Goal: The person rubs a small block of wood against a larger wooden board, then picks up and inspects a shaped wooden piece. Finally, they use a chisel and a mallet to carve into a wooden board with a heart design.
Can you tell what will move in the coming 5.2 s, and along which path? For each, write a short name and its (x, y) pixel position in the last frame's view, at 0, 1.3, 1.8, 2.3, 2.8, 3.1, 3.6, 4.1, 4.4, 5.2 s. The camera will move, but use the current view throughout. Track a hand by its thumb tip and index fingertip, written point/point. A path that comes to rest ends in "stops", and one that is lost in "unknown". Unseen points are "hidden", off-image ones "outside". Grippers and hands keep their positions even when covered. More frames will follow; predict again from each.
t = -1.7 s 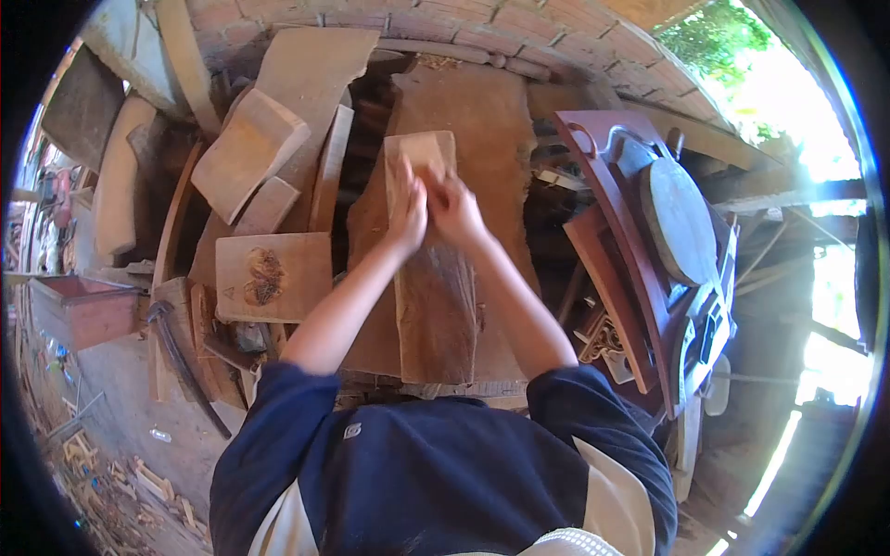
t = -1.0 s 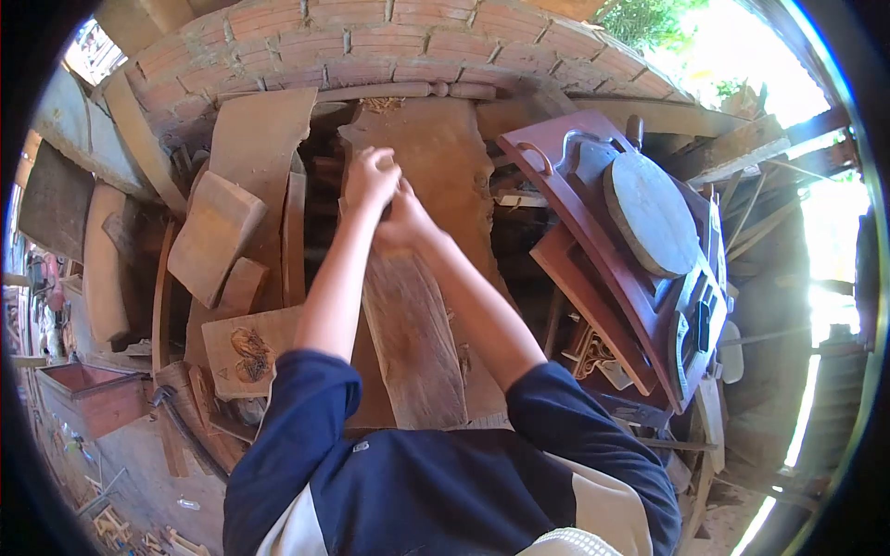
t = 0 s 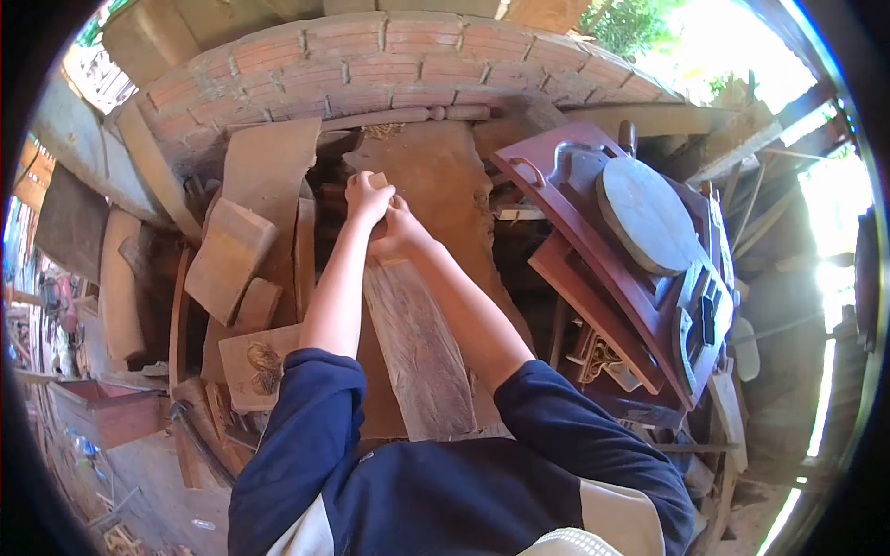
small wooden block: (381, 208) (431, 360) (385, 236) (448, 410) (378, 233) (436, 373) (389, 247) (443, 394) (405, 301) (435, 371)
left hand: (394, 188)/(370, 169) (440, 345)/(414, 319) (395, 189)/(378, 187) (432, 395)/(423, 373) (368, 194)/(370, 187) (419, 352)/(419, 331) (374, 206)/(377, 198) (426, 381)/(421, 362) (385, 260)/(389, 247) (411, 355)/(419, 335)
right hand: (369, 249)/(367, 203) (434, 423)/(426, 375) (374, 269)/(370, 213) (450, 461)/(448, 423) (368, 276)/(380, 213) (427, 441)/(431, 383) (379, 295)/(386, 230) (449, 465)/(442, 413) (401, 355)/(397, 289) (446, 436)/(434, 394)

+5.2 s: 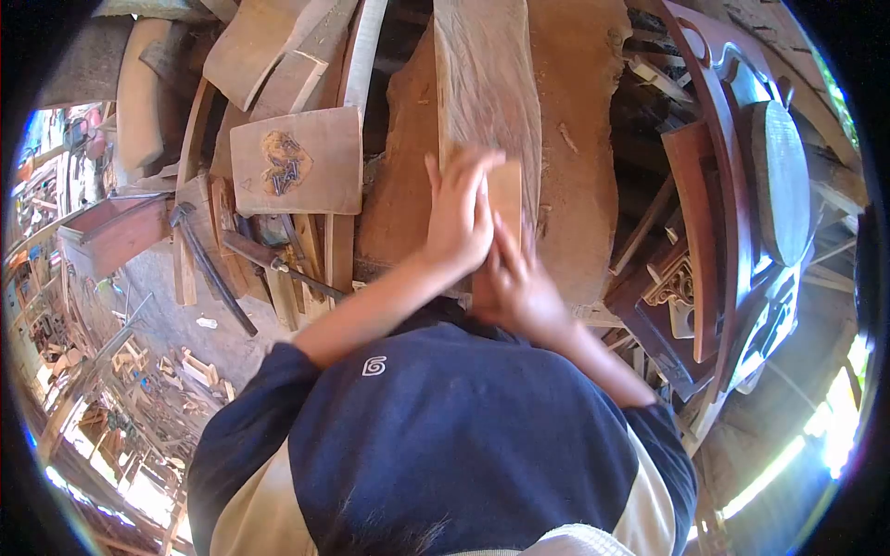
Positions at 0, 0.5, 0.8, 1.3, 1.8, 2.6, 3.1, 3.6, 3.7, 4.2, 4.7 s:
small wooden block: (503, 215) (490, 69) (497, 251) (480, 39) (503, 219) (496, 248) (484, 64) (499, 165) (489, 87) (500, 225) (487, 40)
left hand: (481, 183)/(500, 161) (483, 13)/(491, 8) (478, 229)/(488, 202) outside (485, 179)/(490, 154) (482, 221)/(484, 196) outside (491, 113)/(484, 81) (495, 10)/outside (491, 186)/(495, 156) outside
right hand: (485, 302)/(491, 244) (460, 145)/(487, 57) (489, 317)/(485, 284) (467, 87)/(482, 9) (482, 315)/(491, 237) (496, 309)/(480, 273) (468, 123)/(500, 37) (497, 244)/(487, 160) (480, 141)/(488, 50) (486, 289)/(480, 247) (465, 84)/(492, 6)

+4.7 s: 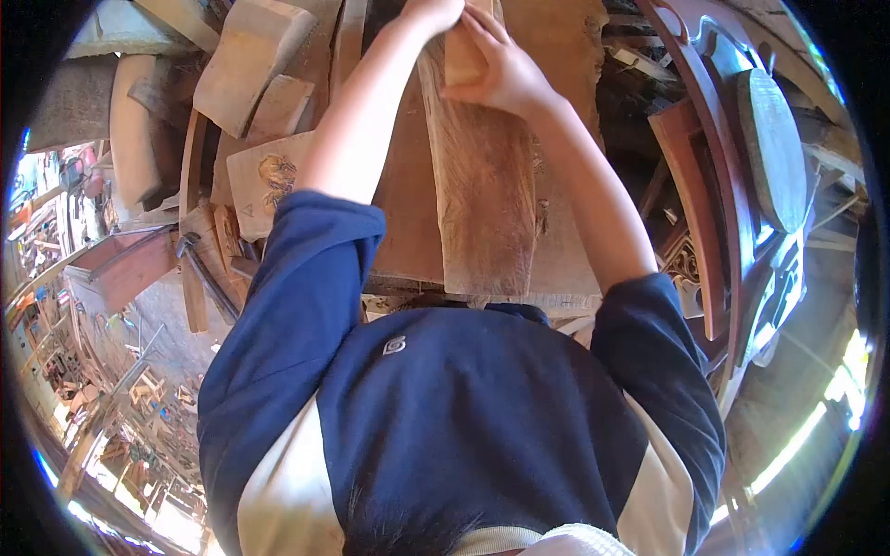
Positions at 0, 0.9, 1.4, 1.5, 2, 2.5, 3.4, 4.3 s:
small wooden block: (466, 44) (468, 38) (496, 249) (493, 203) (479, 142) (466, 76) (462, 68) (464, 39)
left hand: outside outside (491, 226)/(482, 191) (493, 159)/(476, 123) (508, 91)/(472, 47) (503, 9)/outside (480, 2)/outside outside
right hand: (449, 91)/(465, 11) (456, 95)/(464, 20) (497, 331)/(479, 286) (491, 280)/(474, 226) (447, 210)/(469, 147) (446, 120)/(463, 52) (443, 98)/(449, 47) (447, 79)/(458, 21)

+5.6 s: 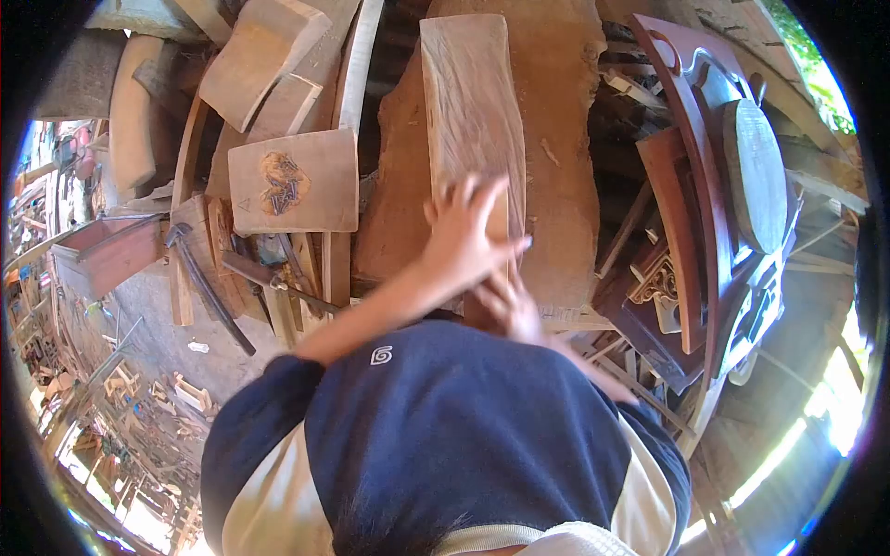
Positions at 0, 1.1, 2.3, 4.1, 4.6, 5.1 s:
small wooden block: (492, 250) (487, 230) hidden (485, 144) (491, 177) (480, 193)
left hand: (521, 242)/(505, 180) (506, 199)/(501, 154) unknown
right hand: (473, 323)/(467, 284) (461, 307)/(461, 249) unknown

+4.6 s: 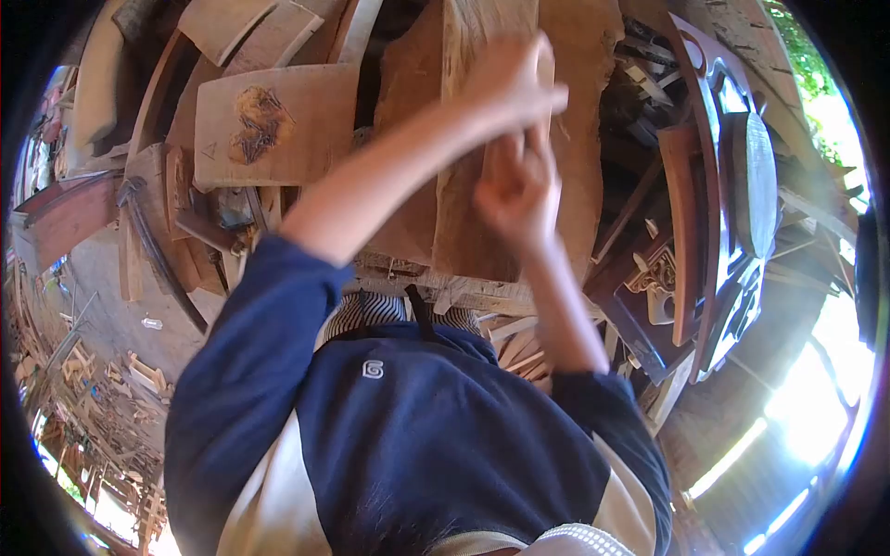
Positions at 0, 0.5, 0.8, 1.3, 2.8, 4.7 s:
small wooden block: (517, 139) (503, 155) (505, 211) (494, 96) hidden hidden
left hand: (557, 89)/(544, 52) (539, 102)/(523, 62) (526, 160)/(518, 117) (533, 46)/(517, 27) unknown
right hand: (483, 182)/(499, 138) (471, 206)/(486, 157) (455, 270)/(471, 212) (468, 141)/(483, 97) unknown

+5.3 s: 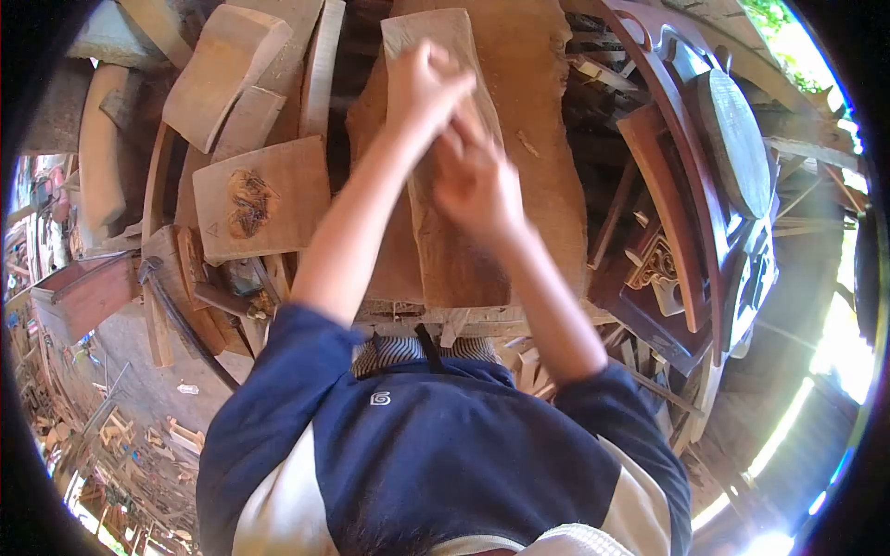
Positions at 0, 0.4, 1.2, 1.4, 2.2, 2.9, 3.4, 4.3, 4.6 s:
small wooden block: (453, 122) (465, 164) (462, 113) (477, 258) (471, 169) (451, 70) (481, 159) (444, 77) (452, 104)
left hand: (468, 76)/(442, 66) (476, 114)/(449, 99) (473, 68)/(445, 55) (483, 203)/(459, 185) (483, 118)/(458, 101) (464, 36)/(439, 23) (495, 121)/(473, 100) (468, 45)/(440, 31) (477, 66)/(453, 51)
right hand: (444, 188)/(438, 132) (444, 236)/(444, 180) (449, 173)/(446, 117) (454, 323)/(451, 274) (452, 241)/(456, 174) (442, 128)/(443, 73) (455, 229)/(457, 171) (442, 135)/(432, 90) (435, 167)/(440, 113)

